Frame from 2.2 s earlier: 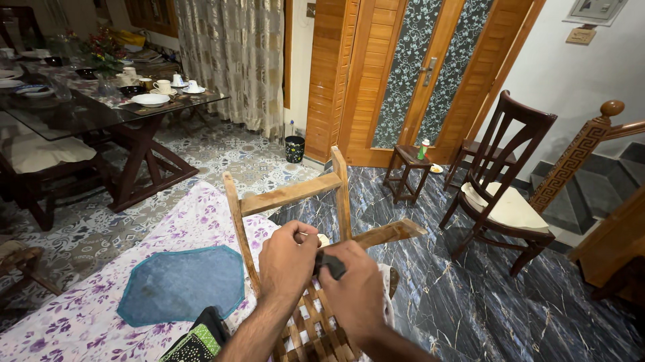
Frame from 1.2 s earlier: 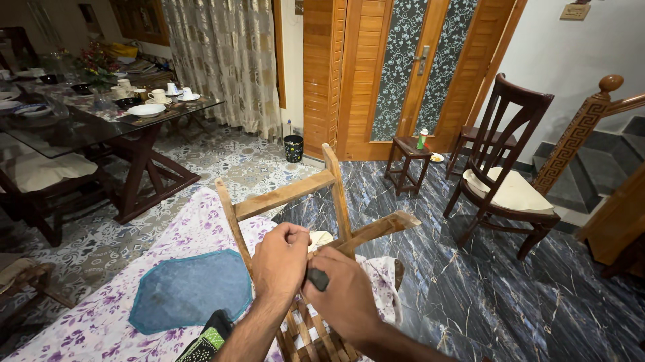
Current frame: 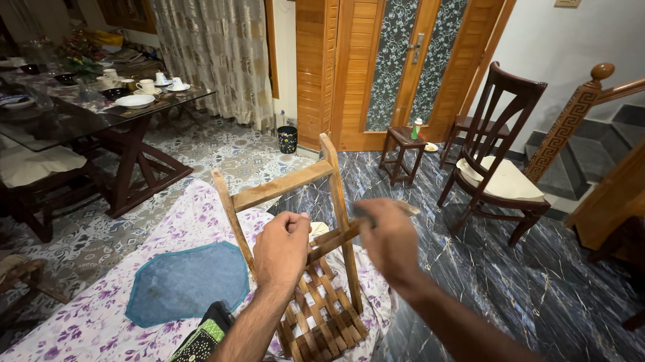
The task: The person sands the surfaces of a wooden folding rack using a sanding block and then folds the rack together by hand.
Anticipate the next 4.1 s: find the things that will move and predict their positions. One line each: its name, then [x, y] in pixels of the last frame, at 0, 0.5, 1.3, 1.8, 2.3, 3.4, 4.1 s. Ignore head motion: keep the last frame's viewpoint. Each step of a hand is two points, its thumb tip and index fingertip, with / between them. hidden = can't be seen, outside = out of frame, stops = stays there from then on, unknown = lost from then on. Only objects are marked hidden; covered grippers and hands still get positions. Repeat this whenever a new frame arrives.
dark grey sanding pad: [361, 219] [316, 252] [331, 231] [318, 250] [305, 277] [368, 218] [365, 270]
left hand: [304, 217]/[305, 233] [290, 205]/[298, 216] [324, 227]/[313, 226] [301, 231]/[303, 218] [286, 224]/[296, 211] [316, 239]/[315, 242] [320, 260]/[311, 255]
right hand: [367, 213]/[363, 202] [317, 259]/[301, 253] [340, 224]/[339, 211] [334, 250]/[324, 234] [297, 280]/[289, 267] [382, 229]/[363, 212] [373, 238]/[363, 256]

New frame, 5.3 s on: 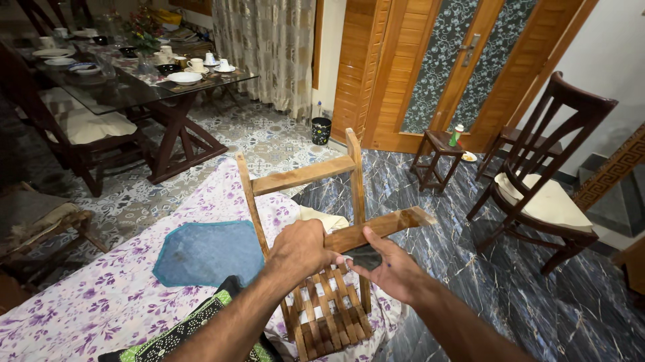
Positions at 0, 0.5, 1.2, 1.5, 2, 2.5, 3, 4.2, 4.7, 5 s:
wooden folding rack with slatted top: [314, 246] [315, 247] [313, 251] [319, 242] [321, 243] [300, 261] [296, 244] [340, 247] [331, 258] [334, 262]
dark grey sanding pad: [365, 261] [367, 279] [364, 273] [363, 271] [361, 269] [356, 274] [340, 257] hidden hidden hidden
left hand: [342, 262]/[316, 245] [323, 222]/[320, 218] [287, 236]/[279, 232] [292, 229]/[279, 238] [324, 231]/[315, 225] [364, 295]/[355, 283] [354, 270]/[346, 279] [349, 246]/[349, 255] [343, 257]/[336, 259] [335, 261]/[323, 255]
right hand: [371, 227]/[351, 238] [382, 241]/[358, 254] [382, 213]/[374, 228] [360, 237]/[360, 243] [358, 248]/[352, 248] [349, 263]/[349, 261] [324, 234]/[329, 248] [416, 310]/[439, 320] [408, 317]/[411, 328] [408, 300]/[405, 306]

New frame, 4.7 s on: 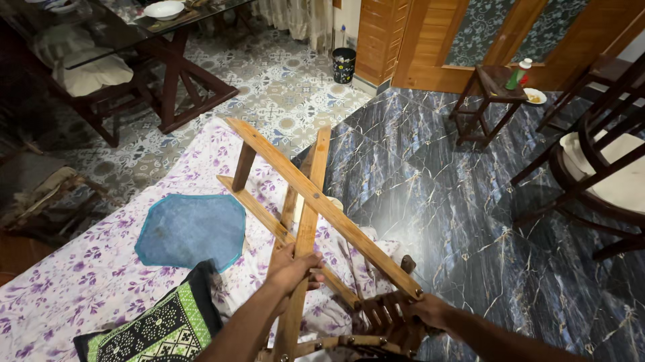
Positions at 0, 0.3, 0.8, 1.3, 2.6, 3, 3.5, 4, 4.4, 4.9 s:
wooden folding rack with slatted top: [317, 241] [318, 253] [371, 259] [485, 194] [466, 61] [438, 43] [410, 74] [396, 95] [391, 104] [376, 98]
dark grey sanding pad: hidden hidden hidden [593, 245] hidden [473, 55] [434, 87] [417, 108] [415, 116] [421, 120]
left hand: [320, 254]/[314, 253] [310, 258]/[299, 247] [317, 233]/[315, 226] [388, 206]/[384, 200] [404, 129]/[390, 120] [386, 116]/[373, 123] [373, 121]/[368, 117] [356, 132]/[353, 129] [349, 142]/[346, 140] [342, 133]/[329, 129]
right hand: [404, 308]/[407, 318] [403, 298]/[400, 301] [440, 265]/[430, 288] [559, 198]/[568, 215] [498, 29]/[499, 43] [463, 31]/[469, 47] [424, 74]/[429, 84] [410, 101]/[415, 105] [409, 109]/[412, 113] [410, 109]/[418, 112]

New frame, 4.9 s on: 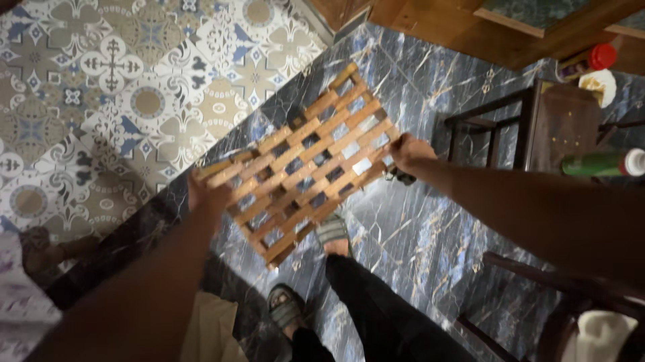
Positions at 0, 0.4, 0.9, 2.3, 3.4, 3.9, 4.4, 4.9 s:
wooden folding rack with slatted top: [300, 166] [283, 171] [219, 81] outside stops
dark grey sanding pad: [401, 175] [389, 183] [291, 157] outside outside [464, 242] outside outside
left hand: [231, 186]/[200, 172] [220, 213]/[221, 201] [142, 46]/[113, 3] outside outside [563, 250]/[499, 191] outside outside
right hand: [386, 143]/[401, 143] [371, 153]/[385, 156] [292, 125]/[290, 140] outside outside unknown

